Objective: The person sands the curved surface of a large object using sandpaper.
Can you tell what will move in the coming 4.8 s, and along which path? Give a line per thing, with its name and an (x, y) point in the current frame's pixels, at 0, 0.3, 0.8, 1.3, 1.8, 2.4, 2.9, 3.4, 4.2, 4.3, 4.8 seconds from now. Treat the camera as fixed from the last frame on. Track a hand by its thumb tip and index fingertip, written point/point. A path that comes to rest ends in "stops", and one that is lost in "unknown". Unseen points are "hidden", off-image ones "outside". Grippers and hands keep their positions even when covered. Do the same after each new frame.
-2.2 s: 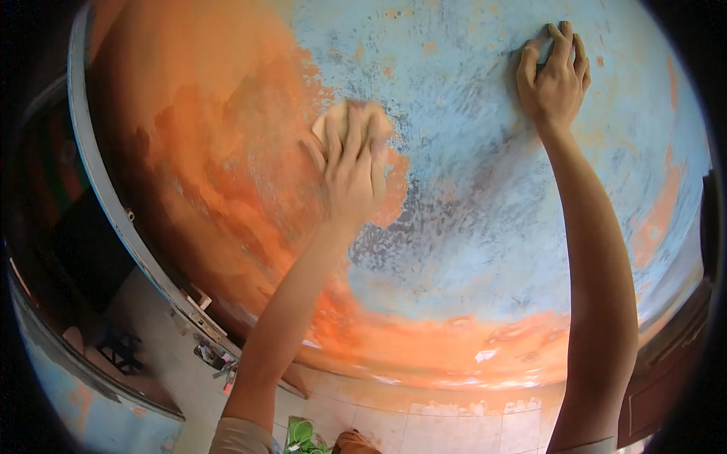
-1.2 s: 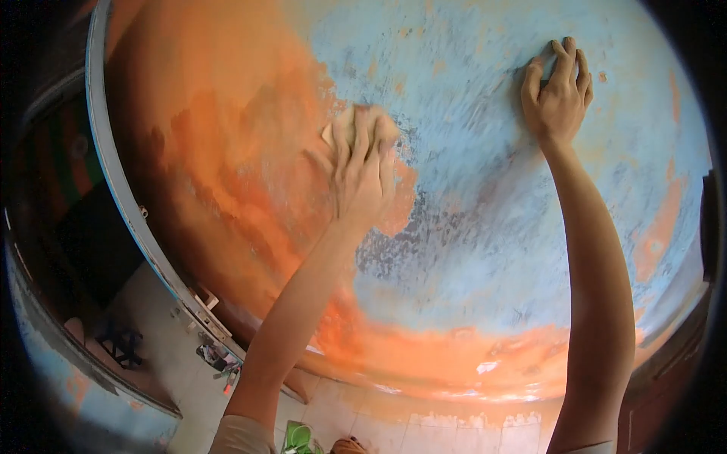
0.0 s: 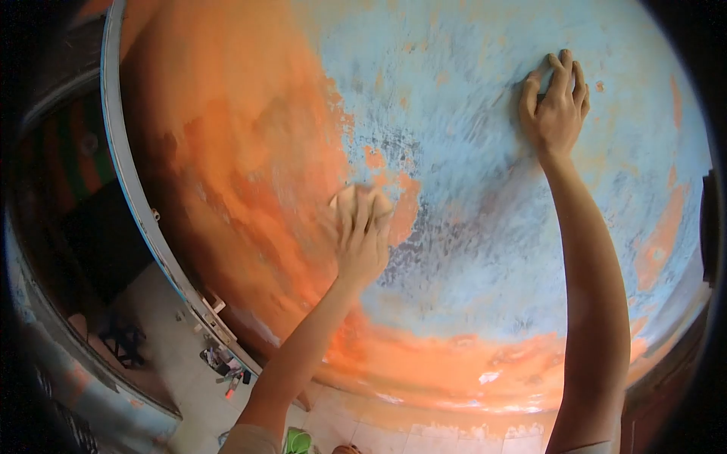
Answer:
tan folded sandpaper: (360, 203) (356, 155) (356, 146) (359, 158) (369, 208) (372, 221) (375, 244) (370, 245) (389, 175) (374, 247) (383, 250)
left hand: (383, 215)/(376, 190) (381, 180)/(376, 156) (384, 172)/(375, 145) (384, 177)/(381, 161) (392, 227)/(389, 199) (393, 240)/(393, 214) (398, 266)/(398, 242) (398, 273)/(393, 260) (407, 302)/(354, 276) (408, 305)/(354, 277) (406, 311)/(356, 278)
right hand: (534, 76)/(550, 54) (534, 76)/(550, 55) (534, 77)/(549, 55) (534, 79)/(550, 56) (534, 78)/(550, 56) (535, 79)/(550, 57) (530, 107)/(535, 85) (372, 276)/(366, 260) (397, 209)/(374, 182) (397, 252)/(373, 235) (396, 260)/(377, 245)

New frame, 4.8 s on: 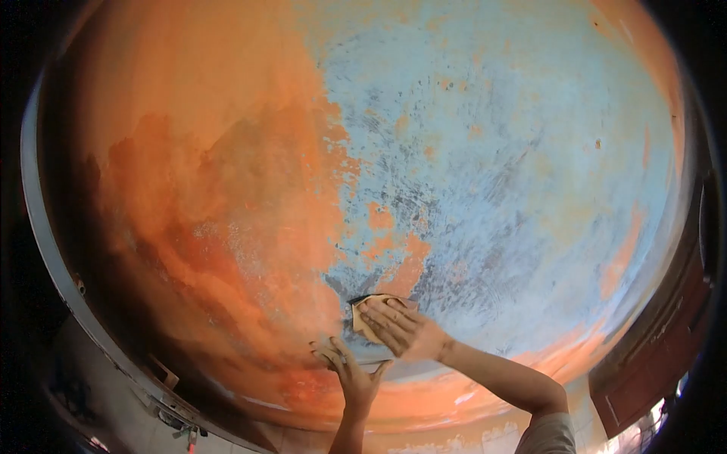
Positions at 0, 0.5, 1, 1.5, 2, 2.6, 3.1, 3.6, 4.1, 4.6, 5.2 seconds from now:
tan folded sandpaper: (377, 314) (370, 307) (374, 305) (372, 303) (365, 283) (383, 227) (367, 298) (379, 320) (368, 337) (362, 325) (357, 331)
right hand: (392, 322)/(371, 310) (389, 315)/(369, 301) (388, 319)/(366, 301) (389, 314)/(367, 295) (380, 299)/(361, 281) (397, 258)/(371, 235) (387, 309)/(362, 301) (394, 328)/(380, 316) (380, 346)/(361, 333) (384, 330)/(362, 312) (374, 340)/(350, 326)

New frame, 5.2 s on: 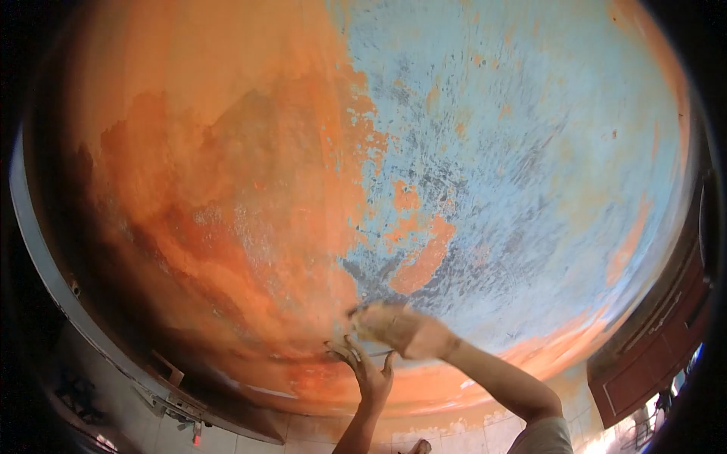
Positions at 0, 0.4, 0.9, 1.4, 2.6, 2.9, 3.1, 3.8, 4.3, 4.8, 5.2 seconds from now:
tan folded sandpaper: (376, 320) (507, 186) (460, 228) (500, 270) (460, 208) (392, 315) (501, 203) (478, 202) (491, 164) (488, 128) (408, 253)
left hand: (396, 355)/(348, 336) (396, 351)/(349, 335) (394, 350)/(347, 335) (393, 351)/(348, 336) (384, 361)/(349, 343) (371, 367)/(332, 355) (363, 366)/(330, 369) (359, 368)/(371, 373) (360, 367)/(371, 377) (361, 366)/(375, 378) (362, 366)/(377, 374)
right hand: (394, 329)/(369, 315) (473, 228)/(475, 195) (422, 277)/(425, 243) (465, 295)/(470, 274) (433, 256)/(429, 218) (401, 326)/(382, 311) (468, 243)/(471, 213) (445, 246)/(441, 210) (462, 210)/(466, 173) (445, 195)/(447, 151) (420, 270)/(397, 248)

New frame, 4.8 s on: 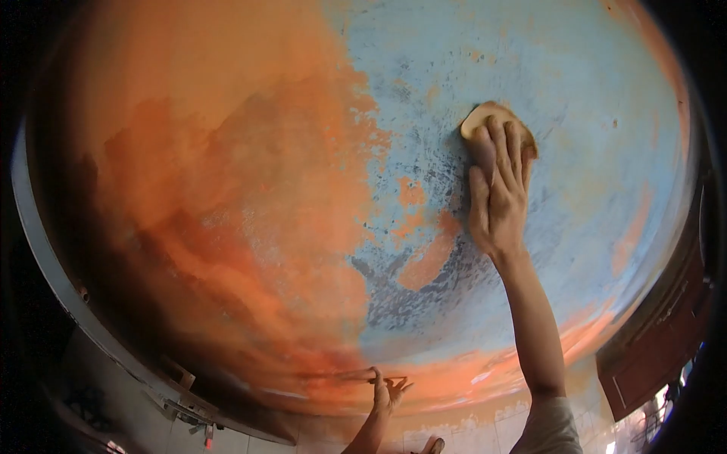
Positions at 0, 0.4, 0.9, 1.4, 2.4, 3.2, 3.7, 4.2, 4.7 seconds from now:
tan folded sandpaper: (496, 131) (419, 258) (415, 257) (396, 291) (389, 290) (458, 218) (444, 214) (414, 262) (411, 278)
right hand: (455, 199)/(456, 155) (431, 275)/(408, 253) (430, 273)/(411, 257) (414, 300)/(387, 287) (408, 305)/(384, 289) (456, 249)/(444, 223) (445, 246)/(431, 219) (424, 279)/(405, 254) (424, 295)/(396, 277)

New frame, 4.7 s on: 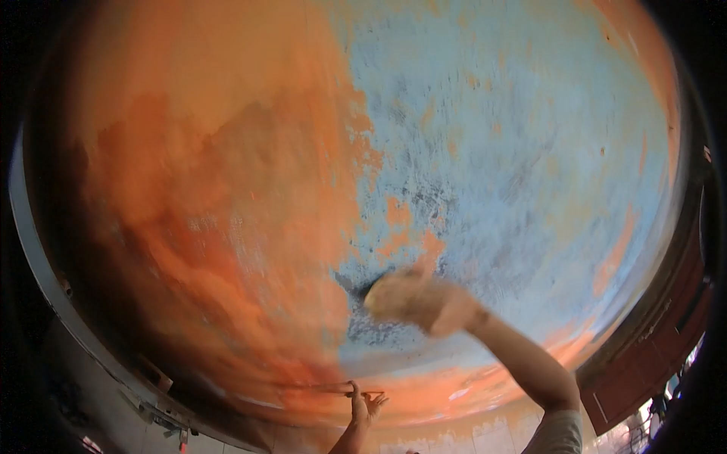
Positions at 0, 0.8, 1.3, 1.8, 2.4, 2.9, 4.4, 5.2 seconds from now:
tan folded sandpaper: (393, 294) (428, 136) (427, 113) (393, 120) (379, 130) (361, 176) (354, 204) (322, 98)
left hand: (352, 382)/(367, 390) (351, 384)/(365, 391) (352, 384)/(363, 391) (332, 374)/(355, 375) (333, 375)/(358, 372) (326, 357)/(308, 352) (368, 235)/(396, 206) (359, 150)/(360, 108)
right hand: (406, 312)/(378, 292) (409, 210)/(395, 168) (408, 188)/(393, 142) (404, 175)/(381, 140) (391, 189)/(365, 151) (383, 230)/(351, 202) (516, 114)/(533, 77) (518, 128)/(532, 90)

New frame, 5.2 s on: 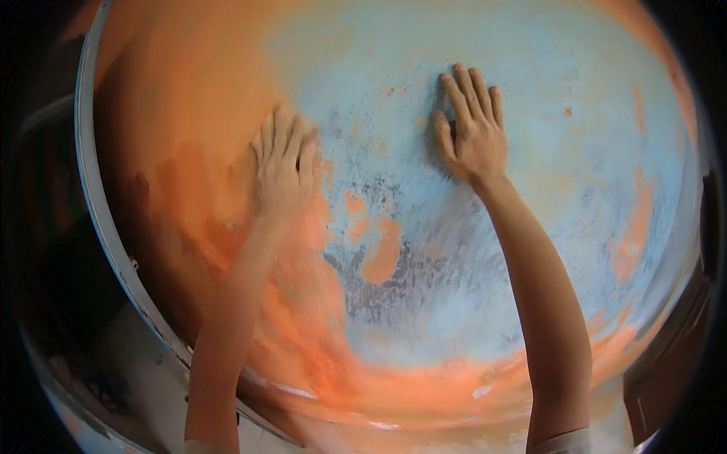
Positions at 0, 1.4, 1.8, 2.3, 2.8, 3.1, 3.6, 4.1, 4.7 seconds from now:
tan folded sandpaper: (285, 133) (323, 216) (314, 181) (319, 183) (333, 183) (319, 165) (317, 167) (319, 189) (326, 172)
left hand: (317, 161)/(314, 133) (338, 226)/(333, 197) (333, 205)/(335, 181) (338, 212)/(342, 189) (357, 211)/(360, 192) (347, 194)/(349, 170) (345, 200)/(351, 176) (341, 215)/(344, 194) (354, 208)/(361, 188)

